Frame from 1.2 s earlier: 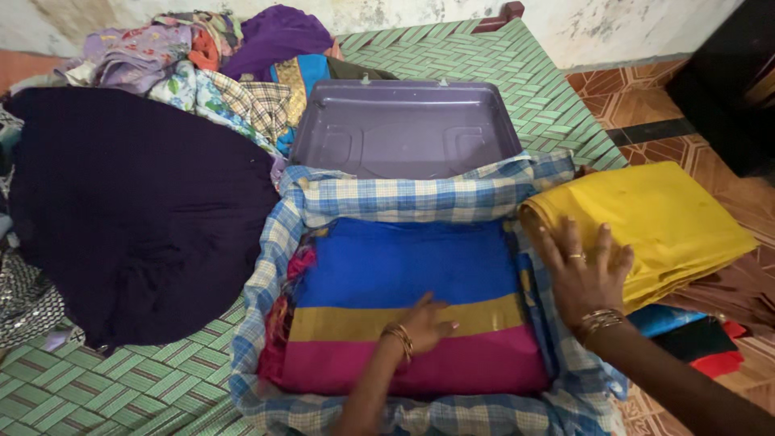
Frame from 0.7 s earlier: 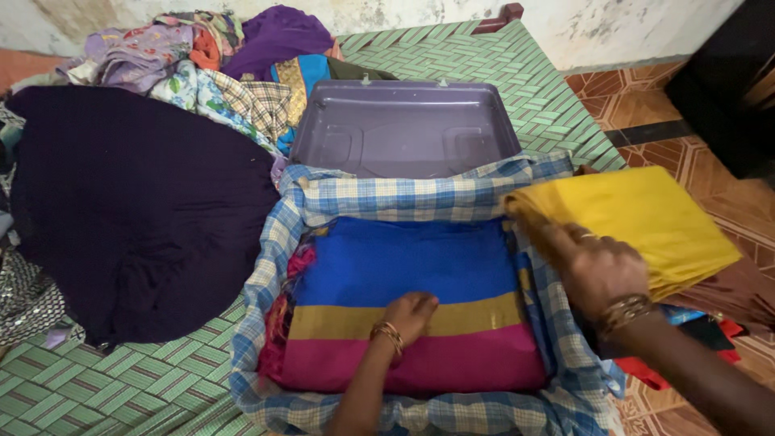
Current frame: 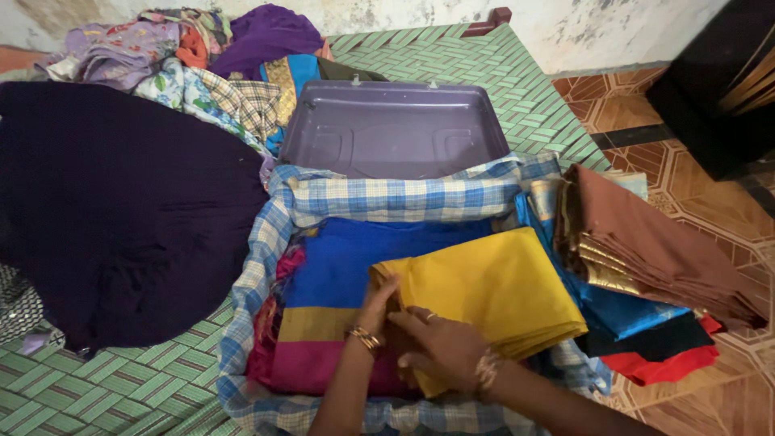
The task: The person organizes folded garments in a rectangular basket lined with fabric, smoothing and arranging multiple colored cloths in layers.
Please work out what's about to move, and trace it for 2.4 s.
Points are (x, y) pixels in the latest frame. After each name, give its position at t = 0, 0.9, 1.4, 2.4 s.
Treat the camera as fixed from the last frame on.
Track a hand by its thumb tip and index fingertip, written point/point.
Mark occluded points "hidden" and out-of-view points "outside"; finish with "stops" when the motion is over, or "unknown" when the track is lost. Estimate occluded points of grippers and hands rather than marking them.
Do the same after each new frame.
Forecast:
folded yellow cloth: (482, 297) (427, 283) (432, 285) (390, 272)
left hand: (393, 277)/(395, 268) (362, 284)/(358, 280) (370, 286)/(349, 271) (288, 274)/(319, 249)
right hand: (405, 358)/(395, 314) (462, 335)/(461, 332) (493, 279)/(475, 276) (467, 306)/(461, 286)

